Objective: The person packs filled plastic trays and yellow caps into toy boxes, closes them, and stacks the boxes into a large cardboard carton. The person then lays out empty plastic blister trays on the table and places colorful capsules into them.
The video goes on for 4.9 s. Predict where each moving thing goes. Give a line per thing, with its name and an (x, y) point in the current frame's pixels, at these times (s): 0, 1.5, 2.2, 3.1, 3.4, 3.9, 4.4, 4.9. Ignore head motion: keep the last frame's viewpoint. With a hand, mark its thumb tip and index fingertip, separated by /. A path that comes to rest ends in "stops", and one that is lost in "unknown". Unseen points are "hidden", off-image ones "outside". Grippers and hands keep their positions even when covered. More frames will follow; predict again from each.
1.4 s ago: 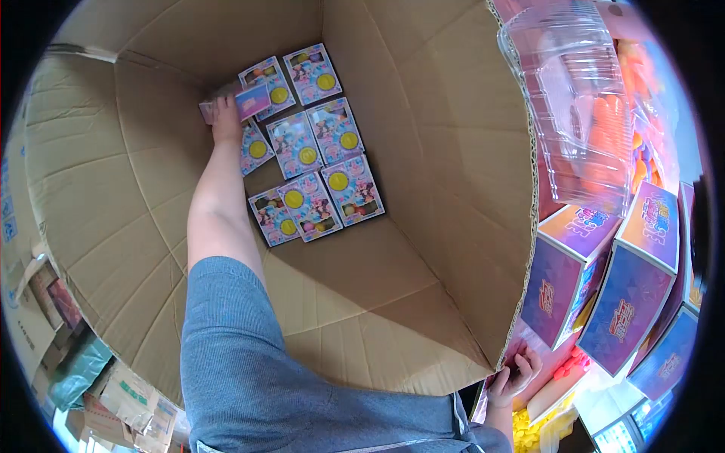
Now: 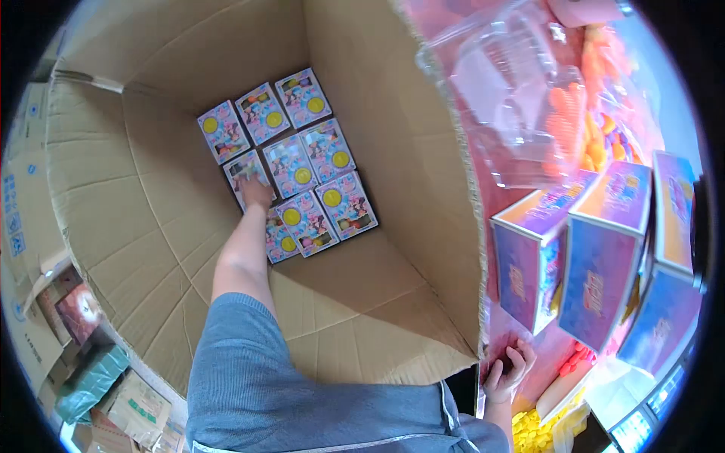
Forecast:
colorful toy box with yellow dial: (666, 272) (588, 351) (585, 347) (220, 152) (312, 157) (332, 153) (326, 144) (326, 144)
colorful toy box with yellow dial: (604, 255) (624, 251) (633, 287) (175, 242) (268, 199) (294, 180) (285, 161) (285, 161)
colorful toy box with yellow dial: (535, 255) (535, 255) (535, 255) (535, 255) (535, 255) (535, 255) (535, 255) (554, 235)
left hand: (264, 186)/(255, 172) (622, 310)/(576, 252) (593, 366)/(569, 316) (166, 225)/(144, 151) (274, 180)/(273, 147) (302, 163)/(302, 142) (247, 95)/(221, 79) (520, 352)/(505, 299)
right hand: (497, 361)/(506, 351) (614, 353)/(615, 328) (613, 328)/(611, 312) (543, 355)/(556, 333) (519, 349)/(536, 333) (515, 347)/(527, 332) (524, 350)/(541, 334) (615, 266)/(614, 242)

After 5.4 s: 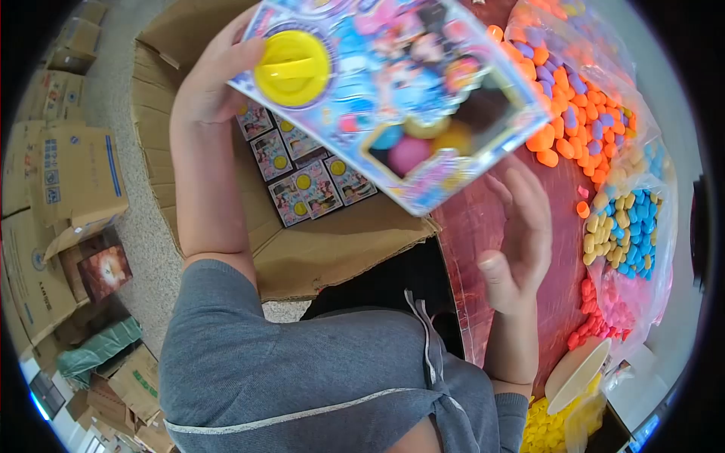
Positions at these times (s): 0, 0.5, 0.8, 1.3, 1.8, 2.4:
colorful toy box with yellow dial: (391, 91) (265, 157) (285, 202) (289, 204) (289, 202) (281, 200)
left hand: (256, 39)/(290, 5) (252, 144)/(248, 130) (264, 200)/(266, 184) (276, 197)/(271, 181) (290, 198)/(277, 180) (311, 179)/(304, 173)
right hand: (490, 254)/(513, 175) (474, 260)/(486, 231) (460, 269)/(462, 252) (453, 264)/(455, 253) (446, 260)/(453, 248) (450, 270)/(456, 256)

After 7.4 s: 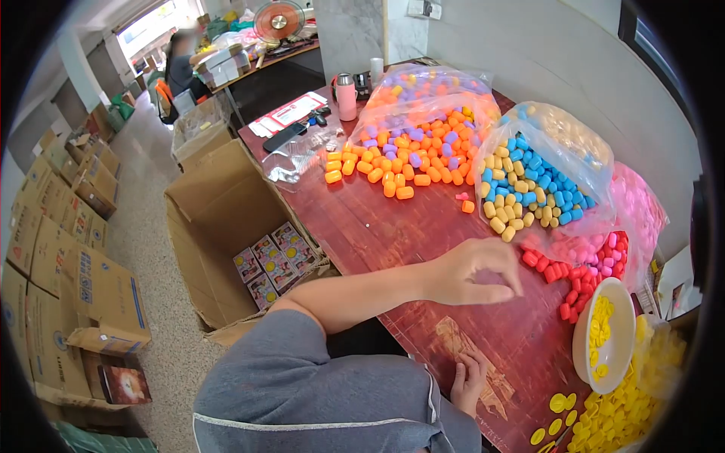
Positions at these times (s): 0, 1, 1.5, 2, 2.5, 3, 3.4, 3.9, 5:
clear plastic blister tray: (300, 156) (300, 156) (300, 156) (300, 156) (300, 156) (300, 156) (300, 156) (298, 154) (527, 283)
stack of clear plastic trays: hidden hidden hidden outside outside outside outside (463, 326) (418, 299)
left hand: (501, 301)/(510, 300) (437, 321)/(451, 309) (436, 315)/(448, 303) (448, 330)/(457, 327) (464, 355)/(471, 355) (462, 354)/(471, 354) (438, 289)/(447, 279) (297, 166)/(292, 167) (482, 318)/(488, 309)
right hand: (459, 366)/(461, 359) (495, 376)/(501, 368) outside outside outside outside outside (457, 372)/(458, 364) (487, 330)/(501, 330)

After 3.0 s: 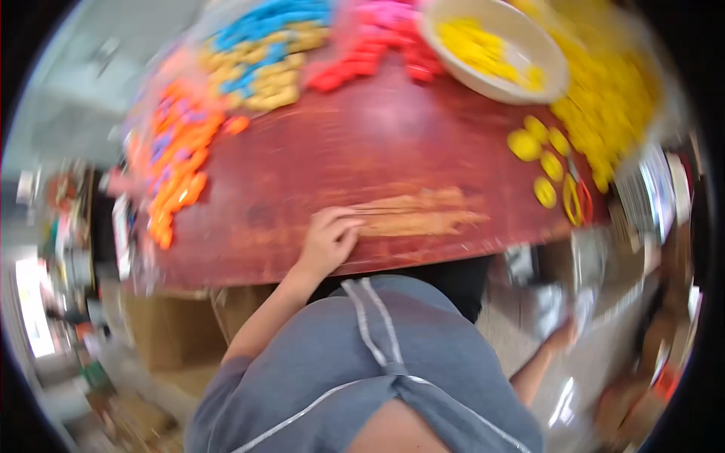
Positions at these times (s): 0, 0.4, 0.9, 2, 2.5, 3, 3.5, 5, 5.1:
clear plastic blister tray: (139, 264) (139, 264) (140, 260) (257, 148) (179, 182) (224, 154) (222, 148) (239, 173) (239, 173)
clear plastic blister tray: hidden hidden hidden (238, 161) (359, 116) (375, 132) (362, 115) (271, 160) (271, 160)
stack of clear plastic trays: (580, 311) (601, 304) (331, 207) (265, 246) (265, 246) (265, 246) (265, 246) (258, 221) (255, 197)
left hand: (354, 230)/(360, 222) (263, 222)/(255, 210) (148, 266)/(149, 268) (270, 224)/(268, 208) (187, 209)/(186, 202) (223, 194)/(222, 186) (189, 155)/(193, 150) (267, 268)/(258, 261) (238, 269)/(199, 274)
right hand: (567, 319)/(569, 313) (595, 303)/(601, 306) (359, 255)/(349, 250) (294, 221)/(303, 205) (410, 110)/(405, 114) (405, 97)/(412, 89) (410, 147)/(396, 128) (297, 252)/(284, 249) (292, 240)/(283, 238)

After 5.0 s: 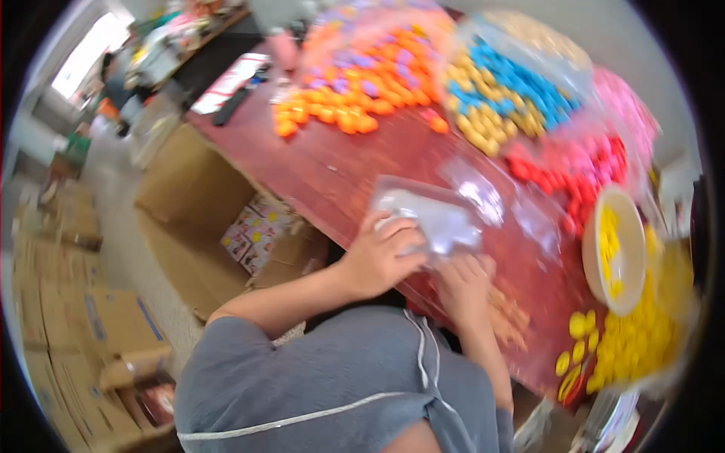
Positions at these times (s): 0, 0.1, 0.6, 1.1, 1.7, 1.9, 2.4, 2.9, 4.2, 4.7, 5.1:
stack of clear plastic trays: (427, 220) (448, 204) (473, 236) (471, 237) (489, 232) (457, 211) (459, 210) (497, 234) (446, 194) (361, 171) (233, 133)
clear plastic blister tray: hidden hidden hidden hidden (512, 256) (534, 288) (528, 323) stops
clear plastic blister tray: hidden hidden hidden hidden hidden hidden hidden hidden hidden (426, 209) (505, 205)
left hand: (415, 265)/(417, 254) (417, 251)/(388, 223) (462, 273)/(457, 221) (462, 275)/(462, 230) (467, 265)/(465, 218) (444, 238)/(438, 192) (447, 261)/(441, 206) (471, 286)/(465, 251) (422, 253)/(404, 213) (353, 206)/(335, 175) (202, 135)/(215, 129)
right hand: (439, 273)/(437, 264) (452, 264)/(454, 259) (461, 276)/(469, 267) (461, 284)/(464, 273) (497, 292)/(494, 287) (528, 336)/(528, 328) (502, 353)/(516, 333) (461, 291)/(469, 288) (428, 269)/(430, 261) (413, 232)/(419, 232) (509, 211)/(509, 211)

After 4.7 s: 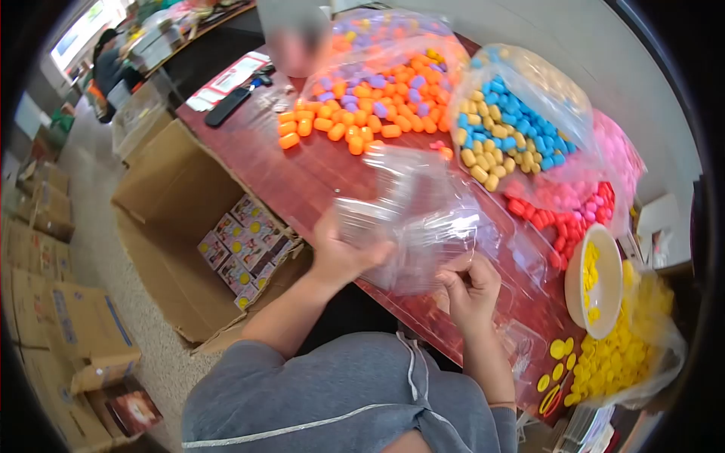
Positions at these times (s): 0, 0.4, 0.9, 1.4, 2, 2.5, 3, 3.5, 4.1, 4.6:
stack of clear plastic trays: (383, 204) (235, 140) (261, 134) stops
clear plastic blister tray: (436, 243) (510, 245) (488, 257) (459, 247) (486, 291) (472, 294) (475, 294) (473, 291) (474, 295) (475, 296)
clear plastic blister tray: hidden (494, 207) (455, 220) (419, 187) (420, 162) (420, 162) (420, 165) (418, 129) (408, 180) (438, 185)
clear plastic blister tray: hidden hidden hidden (362, 216) (358, 259) (394, 254) (394, 254) (394, 254) (394, 254) (408, 256)
left hand: (384, 245)/(365, 210) (202, 137)/(216, 132) (224, 133)/(216, 132) (353, 204)/(355, 187) (352, 292)/(356, 291) (417, 235)/(432, 203) (409, 154)/(407, 137) (398, 122)/(400, 115) (384, 199)/(398, 183) (391, 271)/(426, 228)
right hand: (441, 275)/(447, 276) (528, 261)/(530, 262) (494, 265)/(500, 267) (460, 258)/(471, 256) (423, 198)/(411, 193) (452, 332)/(468, 293) (461, 329)/(468, 302) (458, 323)/(462, 301) (459, 325)/(467, 302) (515, 353)/(537, 338)

